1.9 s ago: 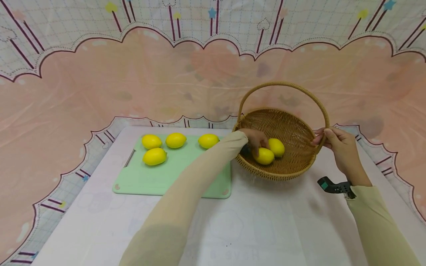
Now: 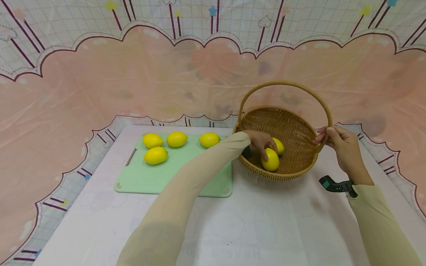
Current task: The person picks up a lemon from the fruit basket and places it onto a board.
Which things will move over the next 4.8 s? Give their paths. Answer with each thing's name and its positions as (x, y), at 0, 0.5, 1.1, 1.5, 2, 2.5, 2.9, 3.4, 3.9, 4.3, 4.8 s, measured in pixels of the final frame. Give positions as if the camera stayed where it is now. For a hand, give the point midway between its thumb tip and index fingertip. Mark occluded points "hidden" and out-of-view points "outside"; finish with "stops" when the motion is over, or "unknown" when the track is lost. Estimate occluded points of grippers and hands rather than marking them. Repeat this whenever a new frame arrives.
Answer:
yellow lemon: (270, 160) (269, 160) (272, 156) (278, 144) (282, 133) (257, 130) (221, 131) (207, 143) (212, 154) stops
left hand: (269, 157) (267, 159) (270, 153) (276, 142) (279, 132) (253, 128) (218, 130) (204, 143) (208, 153) stops

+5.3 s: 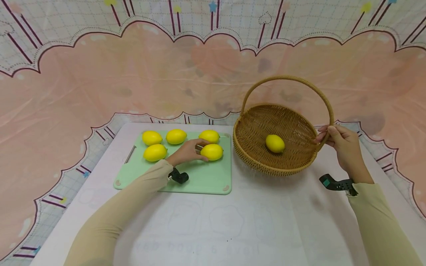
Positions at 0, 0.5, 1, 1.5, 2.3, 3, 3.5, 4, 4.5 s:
left hand: (205, 151) (204, 152) (201, 146) (214, 127) (266, 121) (277, 133) (274, 138) (270, 148) (271, 150)

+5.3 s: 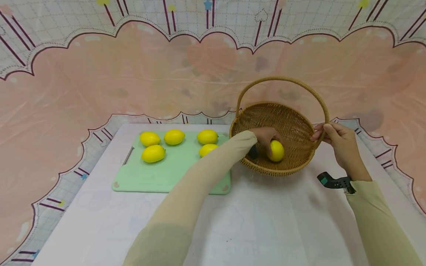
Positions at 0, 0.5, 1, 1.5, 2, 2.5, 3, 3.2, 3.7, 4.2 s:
yellow lemon: (276, 151) (275, 151) (285, 133) (284, 115) (278, 112) (263, 128) (223, 130) (209, 131) (186, 137) (183, 143)
left hand: (273, 150) (273, 151) (281, 134) (279, 115) (274, 113) (259, 127) (220, 129) (205, 130) (184, 136) (180, 142)

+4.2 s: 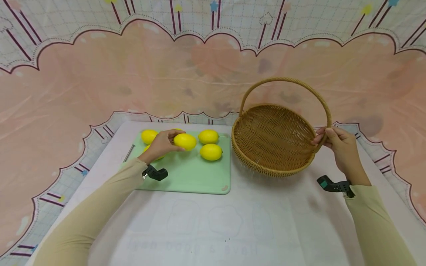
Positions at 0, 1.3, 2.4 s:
right hand: (316, 131) (316, 130) (314, 121)

